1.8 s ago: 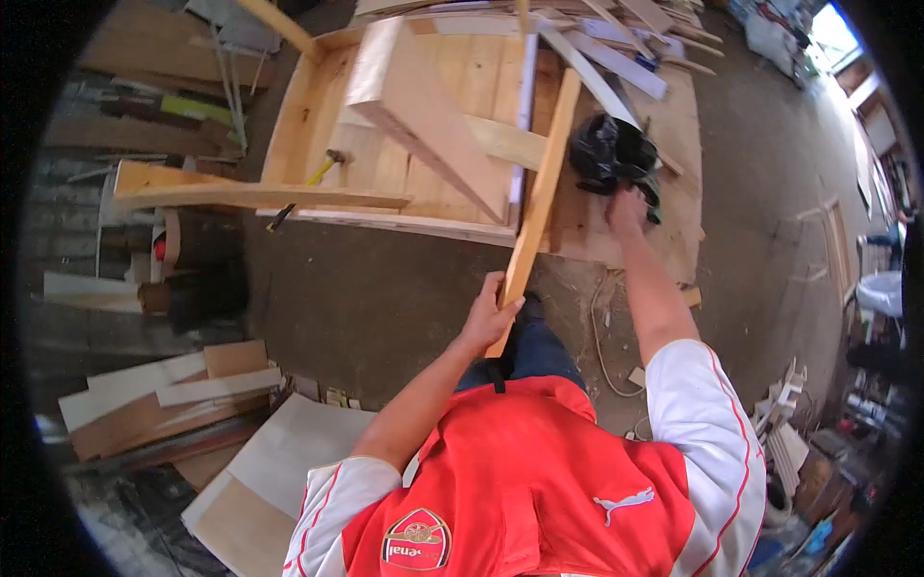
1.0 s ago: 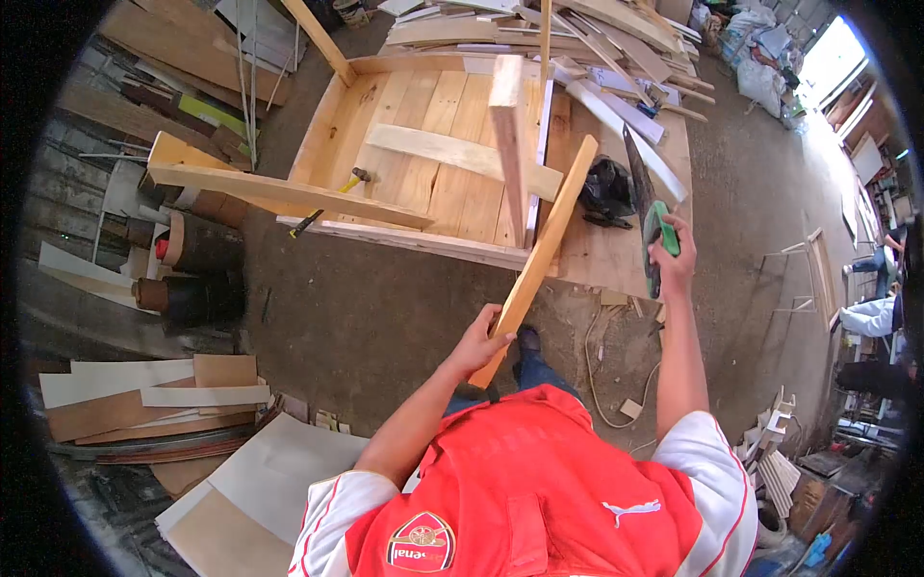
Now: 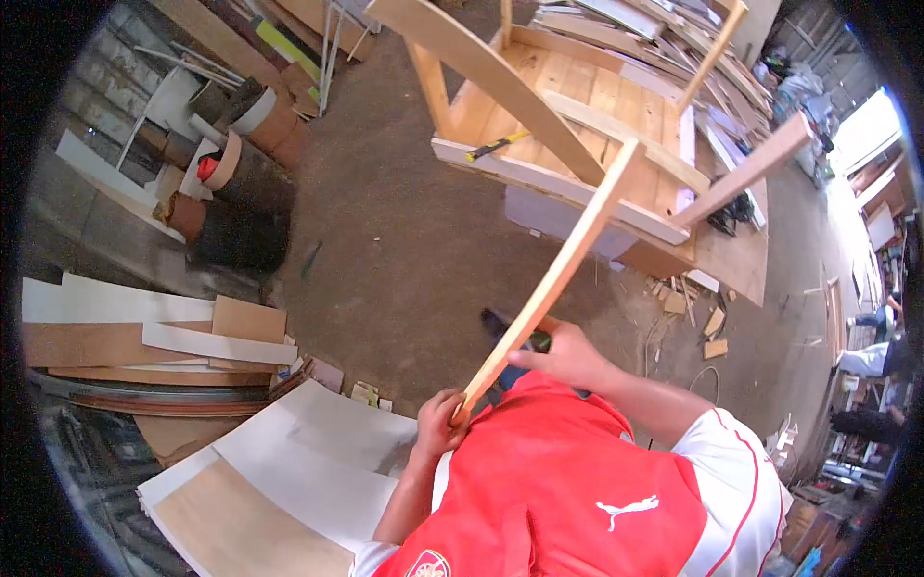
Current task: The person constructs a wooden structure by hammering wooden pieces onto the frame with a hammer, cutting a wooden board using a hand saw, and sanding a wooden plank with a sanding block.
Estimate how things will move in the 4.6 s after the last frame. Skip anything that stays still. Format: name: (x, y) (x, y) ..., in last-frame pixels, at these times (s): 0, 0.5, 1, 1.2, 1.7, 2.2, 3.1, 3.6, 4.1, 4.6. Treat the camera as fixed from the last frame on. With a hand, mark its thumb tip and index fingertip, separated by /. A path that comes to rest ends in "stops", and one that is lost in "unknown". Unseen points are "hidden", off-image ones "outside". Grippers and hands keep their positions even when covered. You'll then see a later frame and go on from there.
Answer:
narrow wooden strip: (556, 277) (307, 161) (299, 62) (298, 32) outside outside outside outside outside outside
green-handled hand saw: (537, 340) (328, 193) (292, 63) (294, 35) outside outside outside outside outside outside
left hand: (466, 413)/(462, 394) (345, 230)/(331, 211) (306, 101)/(310, 97) (297, 59)/(303, 61) outside/(356, 2) outside outside outside outside outside
right hand: (512, 356)/(521, 331) (313, 220)/(321, 201) (283, 79)/(298, 66) (288, 47)/(298, 38) (336, 0)/outside outside outside outside outside outside

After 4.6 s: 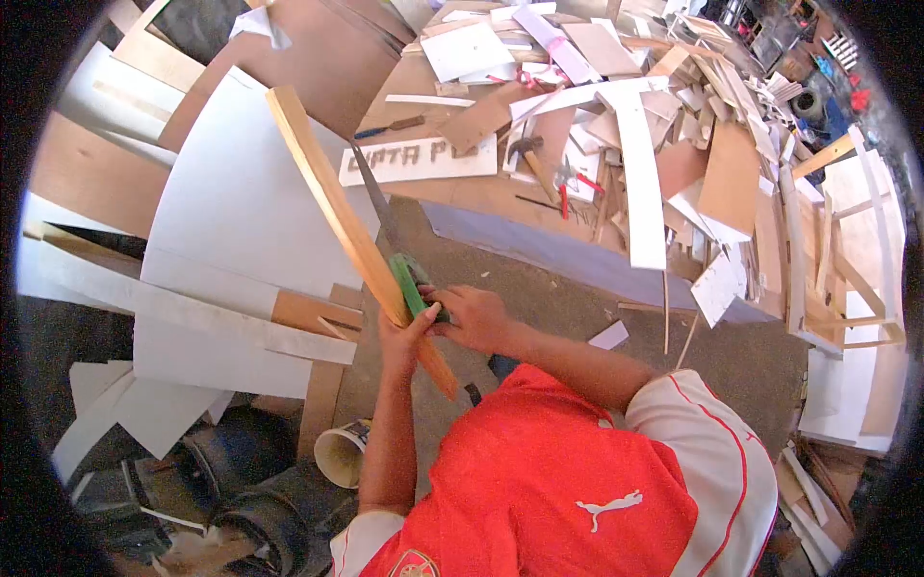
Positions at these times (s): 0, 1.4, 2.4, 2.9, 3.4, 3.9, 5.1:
narrow wooden strip: (358, 245) (423, 37) outside outside outside (510, 18) (743, 326)
green-handled hand saw: (393, 242) (452, 46) outside (518, 6) (509, 2) (506, 44) (760, 376)
brown sanding block: hidden hidden (545, 14) (546, 16) (567, 4) (586, 43) (727, 408)
left hand: (433, 308)/(422, 289) (452, 88)/(451, 79) (528, 4)/(521, 2) (525, 15)/(518, 14) (518, 11)/(510, 10) (511, 58)/(503, 53) (693, 414)/(703, 399)
right hand: (431, 330)/(425, 290) (449, 104)/(459, 86) (549, 18)/(552, 15) (547, 18)/(551, 16) (565, 3)/(575, 3) (586, 34)/(589, 43) (740, 411)/(735, 400)

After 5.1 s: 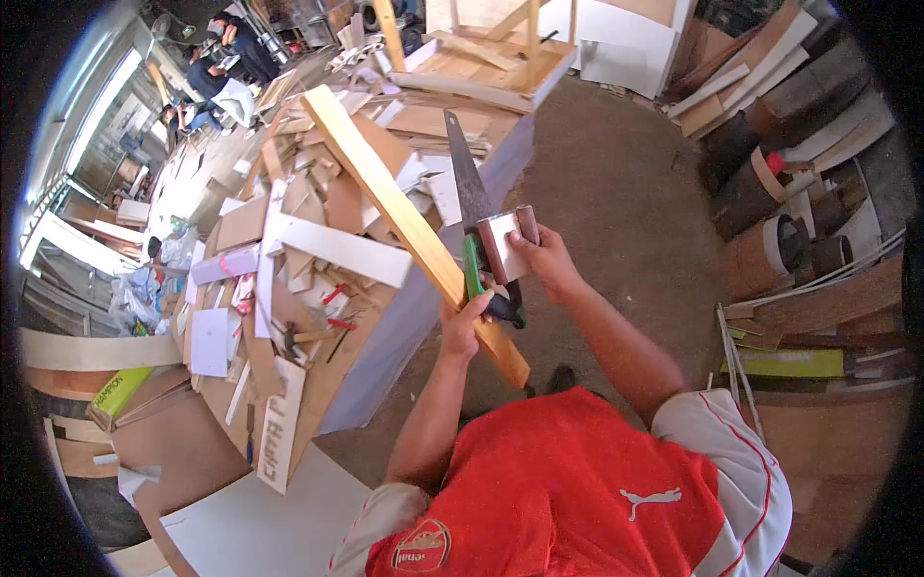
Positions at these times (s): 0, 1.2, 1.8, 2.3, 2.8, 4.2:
narrow wooden strip: (411, 231) (596, 96) (597, 58) (562, 48) (531, 52) (492, 88)
green-handled hand saw: (474, 209) (623, 102) (599, 58) (562, 46) (523, 46) (521, 54)
brown sanding block: (508, 244) (643, 119) (628, 56) (583, 41) (543, 42) (519, 52)
left hand: (486, 295)/(481, 278) (628, 128)/(624, 120) (629, 69)/(622, 69) (587, 49)/(582, 52) (550, 45)/(549, 48) (512, 44)/(506, 51)
right hand: (512, 231)/(507, 231) (645, 110)/(640, 113) (628, 49)/(624, 54) (582, 35)/(580, 40) (540, 36)/(541, 43) (517, 50)/(522, 50)

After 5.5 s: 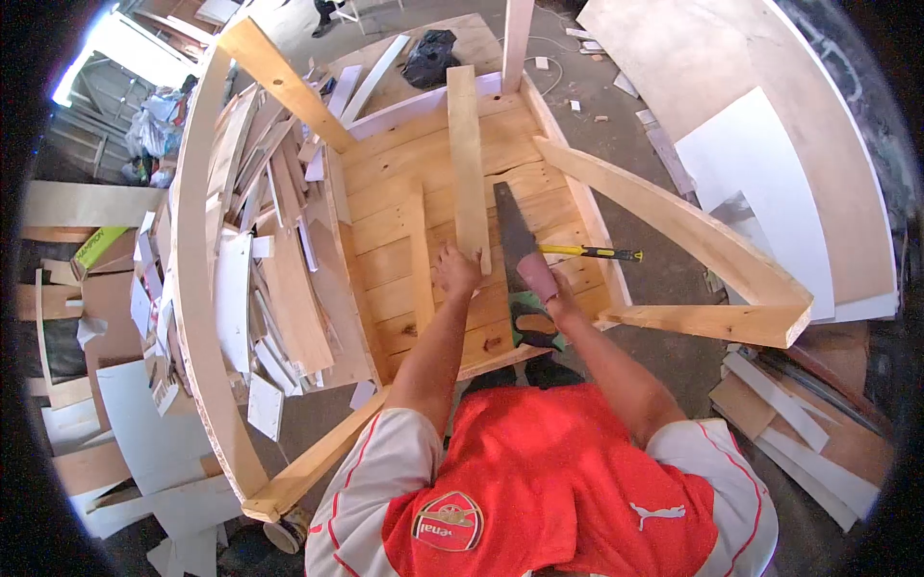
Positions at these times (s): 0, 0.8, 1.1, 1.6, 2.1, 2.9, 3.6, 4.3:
brown sanding block: (537, 276) (563, 302) (561, 284) (514, 385) (408, 565) (296, 511) (290, 431) (272, 410)
wide pale wooden plank: (468, 166) (465, 153) (462, 184) (474, 261) (368, 475) (285, 492) (239, 452) (237, 421)
left hand: (478, 253)/(450, 245) (483, 233)/(473, 234) (495, 308)/(482, 310) (481, 476)/(471, 464) outside outside/(303, 570) (244, 535)/(243, 521) (216, 493)/(217, 480)
right hand: (541, 272)/(535, 270) (564, 313)/(563, 298) (560, 291)/(554, 276) (505, 381)/(494, 357) (398, 573)/(390, 558) (277, 504)/(281, 498) (279, 430)/(282, 420) (267, 409)/(269, 404)

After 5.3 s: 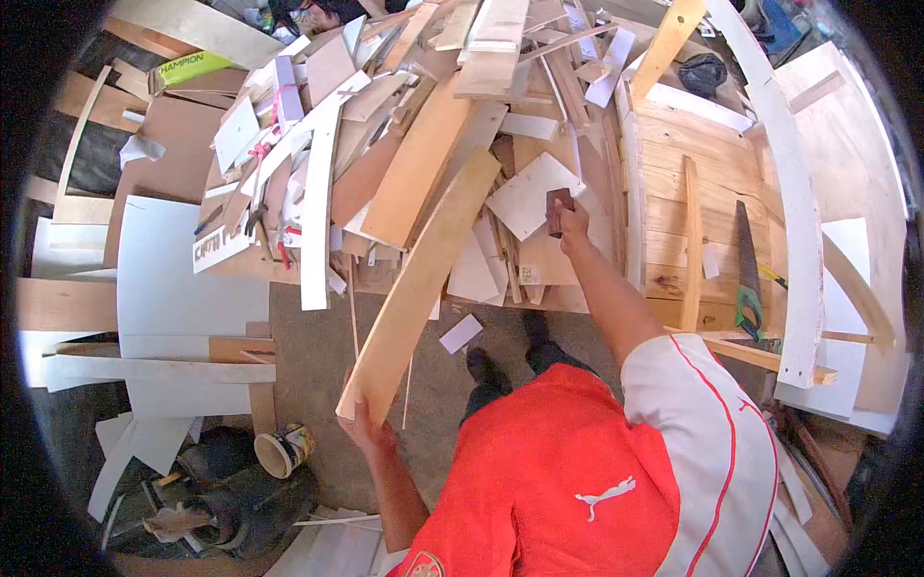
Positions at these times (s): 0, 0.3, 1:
brown sanding block: (559, 211) (571, 198) (435, 334)
wide pale wooden plank: (419, 281) (423, 273) (356, 380)
small white square board: (533, 196) (534, 195) (526, 219)
left hand: (362, 394)/(353, 373) (351, 383)/(343, 359) (277, 436)/(270, 396)
right hand: (554, 201)/(555, 198) (563, 198)/(574, 192) (425, 364)/(425, 307)

